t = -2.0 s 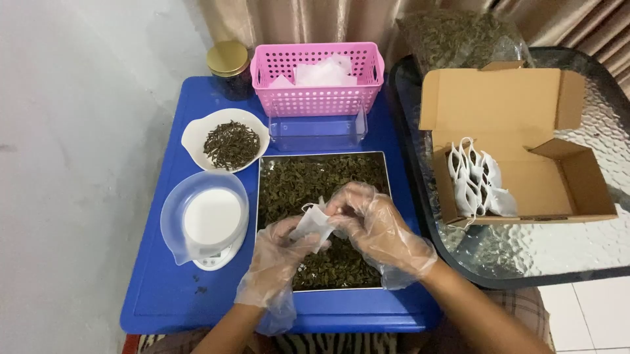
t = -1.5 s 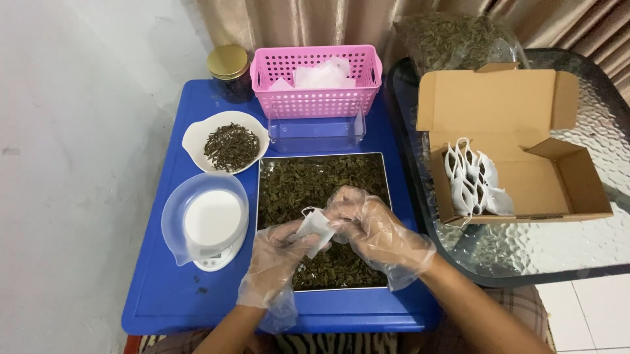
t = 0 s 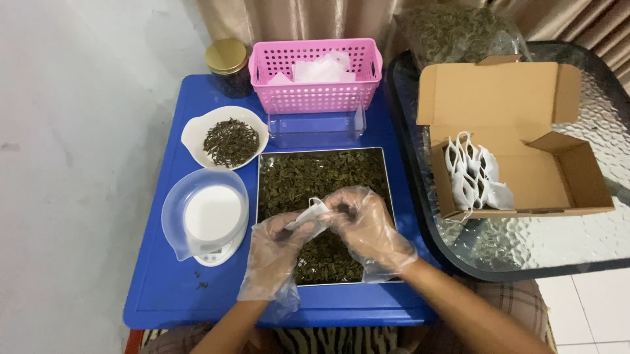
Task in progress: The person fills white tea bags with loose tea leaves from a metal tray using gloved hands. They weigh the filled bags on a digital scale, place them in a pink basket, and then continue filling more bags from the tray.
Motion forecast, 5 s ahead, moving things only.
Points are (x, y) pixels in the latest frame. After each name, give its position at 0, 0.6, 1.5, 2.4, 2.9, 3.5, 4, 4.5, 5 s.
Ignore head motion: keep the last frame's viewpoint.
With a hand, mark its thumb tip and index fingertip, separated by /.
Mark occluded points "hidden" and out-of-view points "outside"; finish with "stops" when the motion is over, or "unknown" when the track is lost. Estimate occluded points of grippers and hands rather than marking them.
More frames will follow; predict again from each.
white drawstring tea bag: (310, 215) (298, 228) (201, 223) (165, 240) (165, 240) (165, 240) (178, 233) (194, 226) (192, 223)
left hand: (315, 224)/(315, 216) (286, 205)/(281, 201) (107, 181)/(104, 183) (115, 175)/(114, 177) (116, 175)/(114, 175) (119, 175)/(115, 177) (112, 176)/(115, 177) (125, 174)/(121, 176) (132, 170)/(122, 172)
right hand: (321, 213)/(321, 216) (305, 208)/(303, 211) (209, 204)/(213, 204) (225, 153)/(209, 144) (214, 158)/(203, 153) (200, 185)/(195, 180) (203, 218)/(209, 222) (212, 212)/(217, 206) (199, 213)/(203, 210)

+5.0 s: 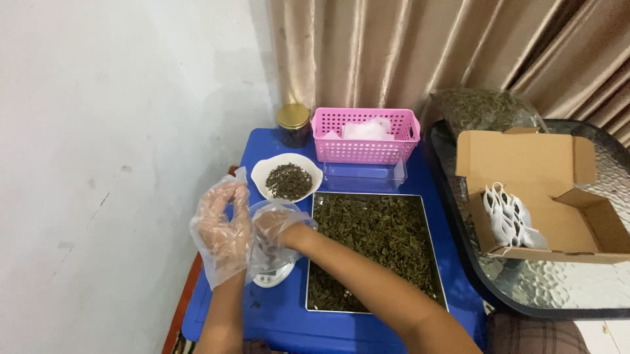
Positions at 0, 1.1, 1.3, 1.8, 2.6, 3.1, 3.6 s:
white drawstring tea bag: (262, 242) (334, 168) (332, 167) stops
left hand: (247, 186)/(241, 187) (263, 188)/(260, 190) (266, 188)/(263, 189) (266, 188)/(263, 189) (270, 190)/(270, 188) stops
right hand: (259, 237)/(263, 235) (333, 159)/(334, 166) (333, 162)/(335, 165) (332, 153)/(327, 156) (370, 131)/(369, 132) (370, 137)/(371, 136) (371, 134)/(375, 129)

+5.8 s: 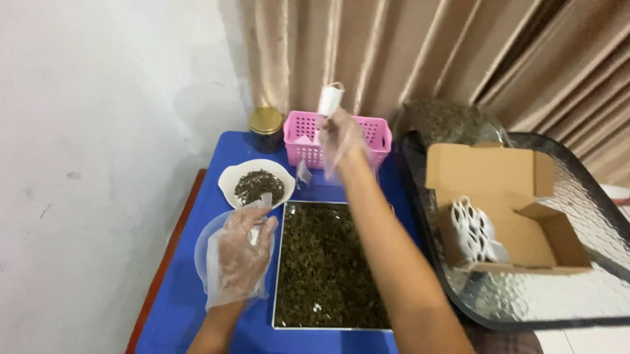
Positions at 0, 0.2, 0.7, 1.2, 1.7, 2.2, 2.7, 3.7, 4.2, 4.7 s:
white drawstring tea bag: (330, 101) (295, 176) (328, 242) (349, 246) (341, 256) (343, 252) (345, 255) (347, 270) (348, 273) (326, 258)
left hand: (270, 222)/(270, 212) (284, 229)/(281, 215) (316, 251)/(315, 250) (341, 263)/(341, 260) (343, 264)/(342, 265) (342, 267)/(344, 267) (343, 270)/(343, 272) (344, 281)/(347, 271) (321, 260)/(336, 265) (333, 256)/(332, 245)
right hand: (331, 115)/(329, 115) (311, 183)/(307, 176) (364, 254)/(359, 248) (378, 277)/(352, 256) (346, 265)/(343, 271) (346, 265)/(348, 275) (353, 266)/(351, 264) (355, 269)/(353, 269) (357, 267)/(355, 266) (354, 289)/(349, 278)

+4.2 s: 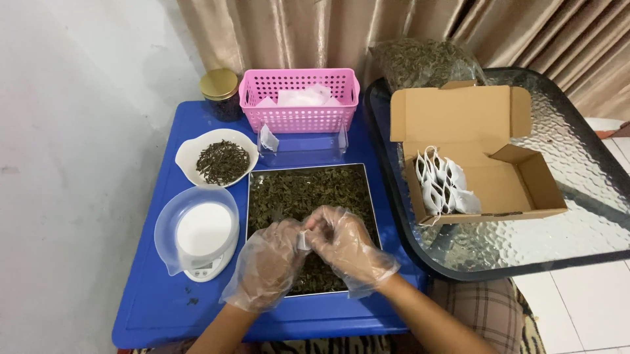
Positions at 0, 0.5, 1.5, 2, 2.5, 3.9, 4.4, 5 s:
white drawstring tea bag: (303, 240) (278, 228) (283, 233) (285, 233) (294, 232) (292, 238) (295, 243) (289, 242)
left hand: (278, 230)/(292, 233) (285, 225)/(284, 214) (291, 232)/(289, 219) (292, 232)/(288, 221) (297, 234)/(289, 237) (298, 242)/(295, 228) (303, 239)/(306, 216) (284, 230)/(289, 221)
right hand: (309, 233)/(306, 233) (321, 252)/(316, 242) (323, 250)/(325, 263) (314, 250)/(314, 254) (312, 222)/(313, 215) (306, 236)/(303, 233) (303, 234)/(303, 224) (299, 238)/(300, 231)

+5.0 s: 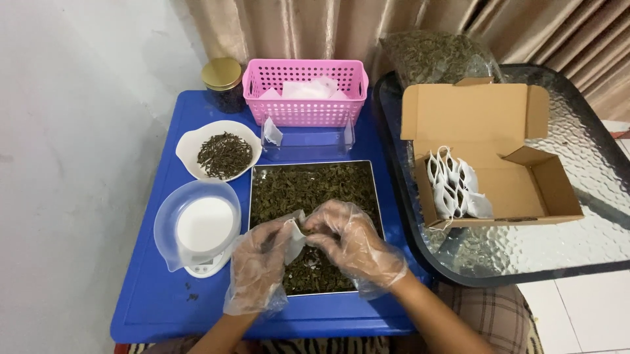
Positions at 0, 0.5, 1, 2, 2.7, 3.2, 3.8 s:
left hand: (289, 229)/(295, 219) (285, 224)/(286, 223) (290, 224)/(291, 226) (297, 236)/(295, 233) (302, 230)/(304, 228) (263, 213)/(276, 221) (289, 219)/(290, 215)
right hand: (305, 237)/(306, 230) (319, 225)/(315, 217) (315, 240)/(299, 236) (311, 246)/(312, 240) (316, 247)/(304, 237) (325, 223)/(321, 218) (318, 230)/(316, 224)

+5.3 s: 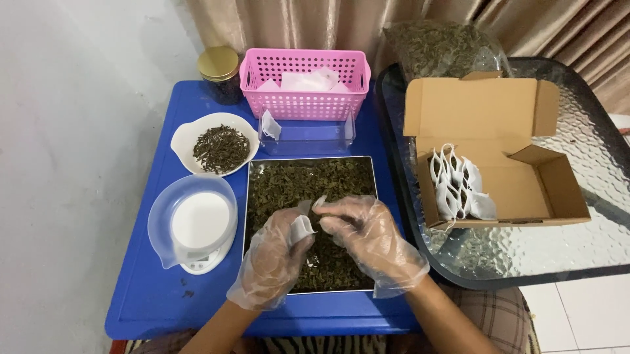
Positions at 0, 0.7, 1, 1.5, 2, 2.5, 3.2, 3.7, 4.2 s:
white drawstring tea bag: (300, 230) (298, 233) (296, 237) (300, 245) (303, 251) (307, 252) (311, 229) stops
left hand: (309, 235)/(304, 208) (313, 236)/(308, 213) (314, 240)/(307, 214) (300, 229)/(304, 221) (305, 238)/(306, 229) (304, 233)/(307, 231) (310, 240)/(315, 225) (317, 248)/(317, 231) (316, 248)/(319, 232)
right hand: (320, 220)/(312, 213) (310, 229)/(308, 224) (304, 248)/(297, 239) (309, 243)/(307, 226) (308, 241)/(315, 236) (311, 238)/(316, 237) (317, 232)/(316, 228) (323, 230)/(313, 229) (332, 235)/(316, 235)

